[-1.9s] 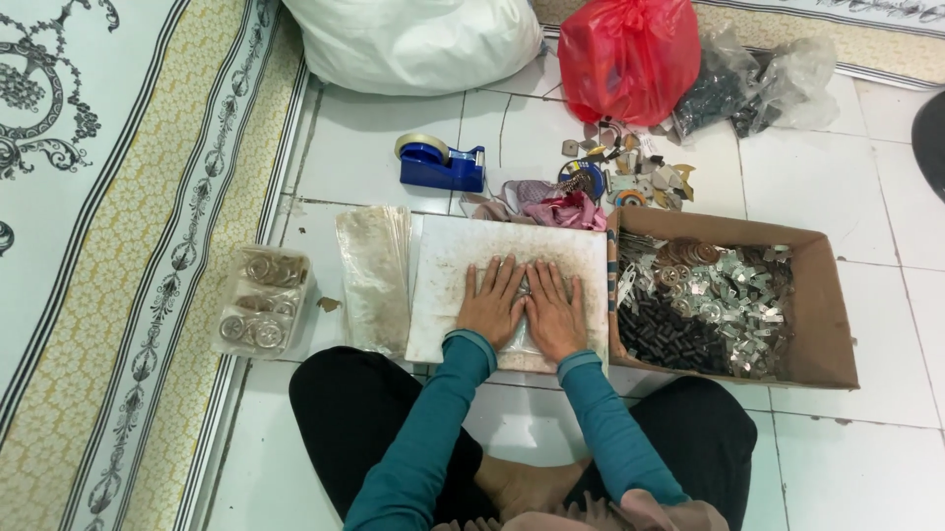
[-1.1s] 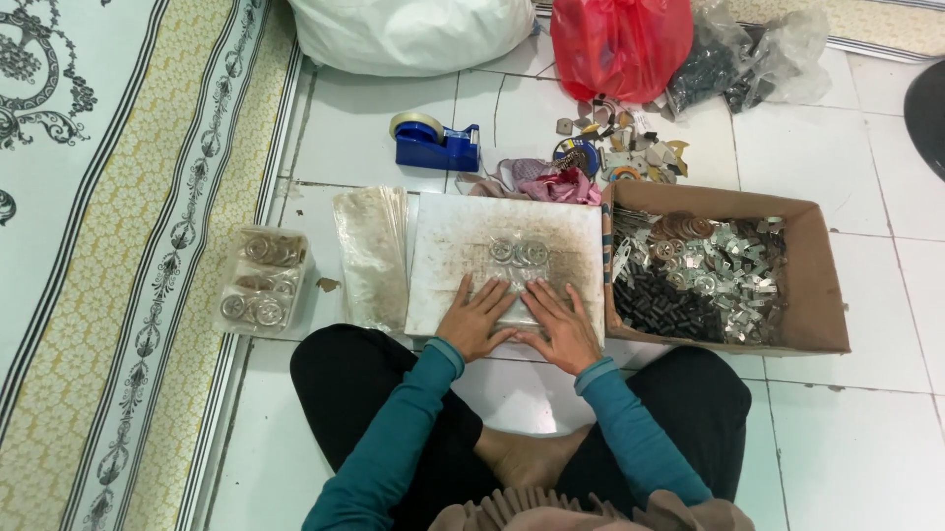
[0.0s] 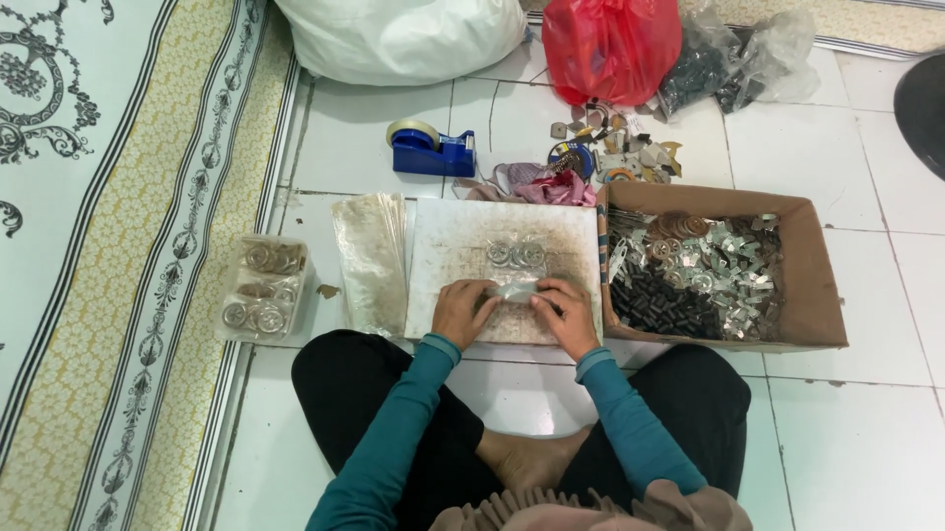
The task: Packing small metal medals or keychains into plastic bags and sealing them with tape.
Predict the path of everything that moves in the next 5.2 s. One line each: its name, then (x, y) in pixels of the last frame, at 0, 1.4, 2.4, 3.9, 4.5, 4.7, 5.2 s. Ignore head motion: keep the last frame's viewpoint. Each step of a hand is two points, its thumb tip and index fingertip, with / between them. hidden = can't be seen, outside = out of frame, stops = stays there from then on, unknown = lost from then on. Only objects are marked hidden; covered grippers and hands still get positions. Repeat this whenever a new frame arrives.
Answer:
left hand: (499, 299)/(494, 287) (504, 300)/(513, 288) (506, 282)/(505, 279) (532, 281)/(518, 249) (527, 285)/(517, 248) (531, 281)/(517, 248) (535, 277)/(515, 246)
right hand: (533, 297)/(533, 301) (529, 287)/(547, 299) (530, 283)/(528, 280) (532, 254)/(546, 253) (514, 263)/(519, 237) (536, 221)/(529, 213) (479, 136)/(467, 133)

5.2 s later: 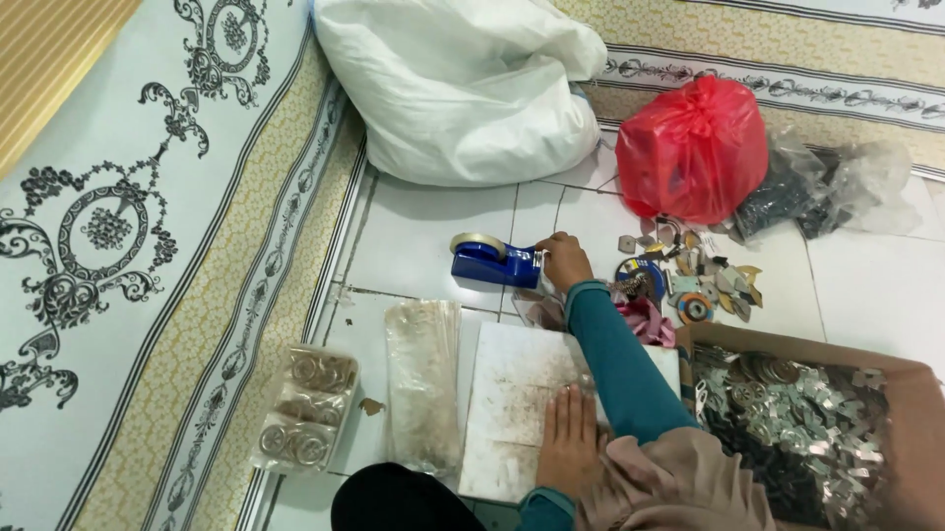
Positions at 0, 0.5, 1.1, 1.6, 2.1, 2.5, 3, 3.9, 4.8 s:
strip of clear tape: hidden hidden hidden (539, 250) (545, 263) (573, 272) (601, 344) (598, 382) (596, 391)
left hand: (611, 432)/(590, 395) (596, 427)/(590, 396) (598, 429)/(590, 396) (610, 434)/(588, 395) (592, 423)/(588, 395) (607, 436)/(588, 392) stops
right hand: (549, 254)/(536, 248) (534, 255)/(530, 253) (531, 248)/(531, 252) (544, 252)/(542, 254) (546, 262)/(546, 263) (574, 267)/(576, 269) (602, 342)/(601, 332) (595, 391)/(601, 373) (596, 379)/(627, 358)

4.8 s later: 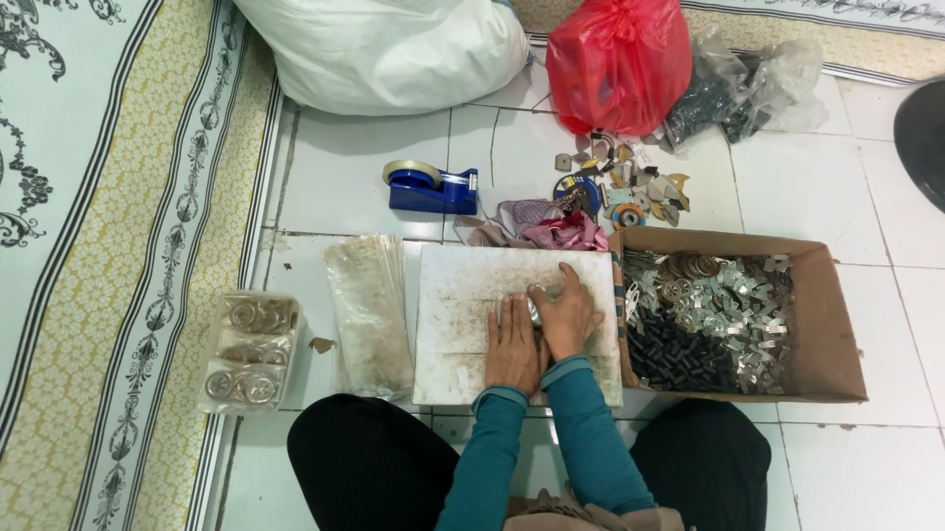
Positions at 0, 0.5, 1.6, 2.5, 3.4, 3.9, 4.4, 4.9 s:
clear plastic packet of medals: (529, 310) (528, 311) (527, 312) (373, 354) (248, 352) (238, 358) stops
left hand: (545, 338)/(525, 298) (544, 336)/(523, 299) (521, 321)/(519, 307) (349, 334)/(347, 333) (224, 360)/(218, 343) (297, 334)/(287, 322) (592, 320)/(592, 301) (649, 321)/(650, 305)
right hand: (533, 289)/(562, 267) (529, 299)/(558, 273) (536, 322)/(530, 305) (377, 365)/(375, 337) (276, 358)/(258, 344) (352, 335)/(336, 319) (615, 320)/(609, 302) (691, 323)/(687, 313)

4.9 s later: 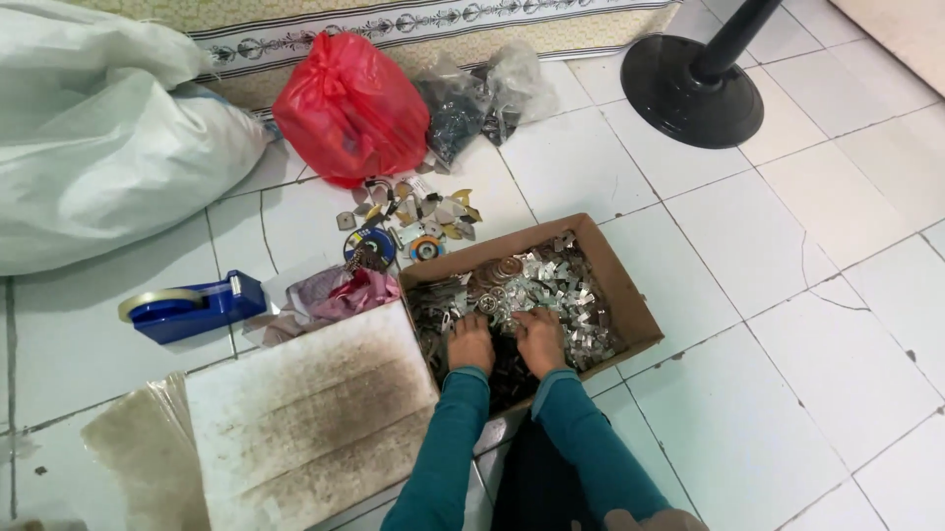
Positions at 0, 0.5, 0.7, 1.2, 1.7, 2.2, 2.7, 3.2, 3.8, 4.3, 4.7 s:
round silver medal: hidden hidden hidden (473, 308) (315, 368) (298, 382) (309, 377) stops
round silver medal: hidden hidden hidden hidden hidden hidden hidden hidden hidden (498, 316) (424, 350)
left hand: (485, 338)/(482, 322) (480, 319)/(480, 299) (477, 317)/(481, 299) (464, 295)/(467, 295) (309, 371)/(305, 363) (290, 386)/(285, 378) (452, 307)/(460, 295) (480, 305)/(480, 282) (483, 330)/(484, 318) (485, 323)/(488, 305) (421, 355)/(423, 343)
right hand: (519, 325)/(513, 316) (493, 312)/(492, 299) (493, 312)/(495, 296) (480, 304)/(482, 297) (322, 378)/(312, 375) (312, 387)/(300, 382) (480, 289)/(475, 282) (509, 287)/(504, 265) (499, 322)/(490, 317) (502, 321)/(504, 290) (430, 356)/(436, 341)

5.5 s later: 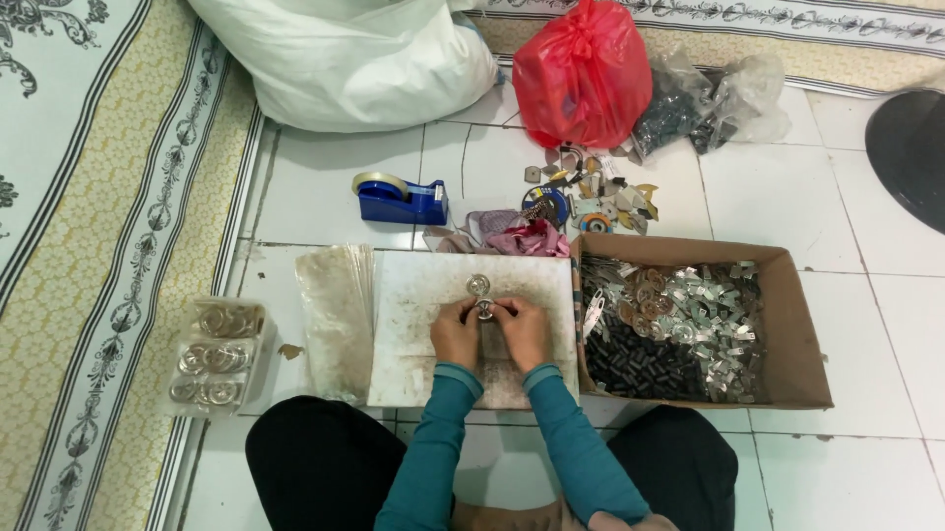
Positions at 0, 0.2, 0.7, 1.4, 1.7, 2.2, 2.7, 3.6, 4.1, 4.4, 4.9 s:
round silver medal: hidden hidden hidden hidden (637, 328) (648, 314) (490, 328) (470, 323) stops
left hand: (476, 309)/(473, 300) (471, 306)/(468, 297) (468, 303)/(465, 293) (627, 321)/(627, 317) (626, 336)/(629, 323) (640, 316)/(642, 300) (488, 337)/(481, 323) (531, 310)/(527, 294) (631, 324)/(628, 316) (631, 333)/(630, 320) (637, 306)/(633, 306)
right hand: (491, 304)/(494, 302) (483, 302)/(489, 300) (482, 298)/(496, 299) (642, 326)/(648, 316) (643, 331)/(646, 322) (654, 317)/(659, 313) (498, 326)/(503, 318) (554, 293)/(562, 292) (662, 321)/(668, 319) (649, 318)/(657, 307) (649, 314)/(655, 311)

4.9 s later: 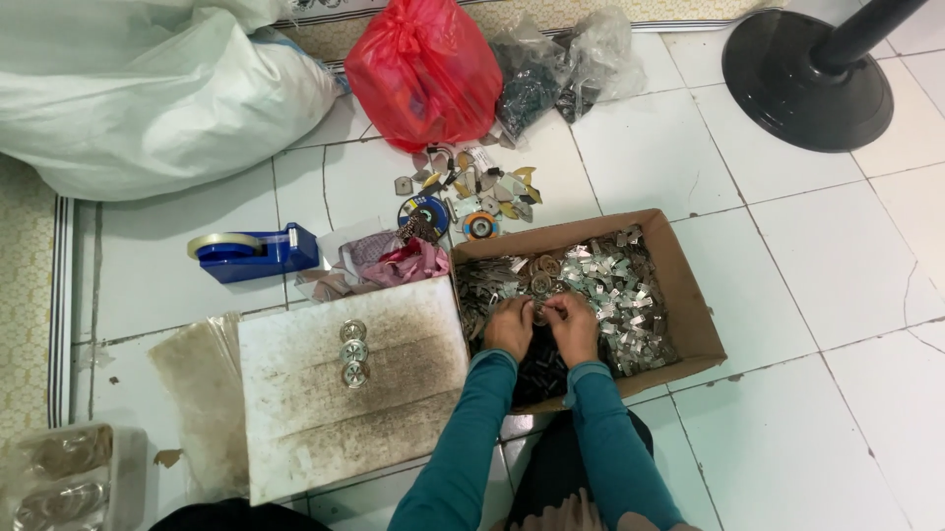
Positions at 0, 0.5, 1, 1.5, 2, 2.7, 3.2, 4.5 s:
round silver medal: (537, 310) (437, 355) (353, 391) stops
round silver medal: hidden hidden hidden hidden hidden (535, 310) (457, 309) (351, 310)
left hand: (530, 302)/(530, 300) (438, 363)/(425, 335) (350, 402)/(342, 385) (350, 391)/(346, 376) (527, 316)/(530, 303) (524, 315)/(522, 301) (442, 318)/(442, 308) (314, 326)/(333, 310)
right hand: (542, 308)/(547, 303) (456, 374)/(439, 364) (357, 399)/(351, 382) (372, 385)/(368, 368) (551, 295)/(555, 281) (545, 307)/(546, 300) (463, 316)/(467, 307) (345, 316)/(348, 309)

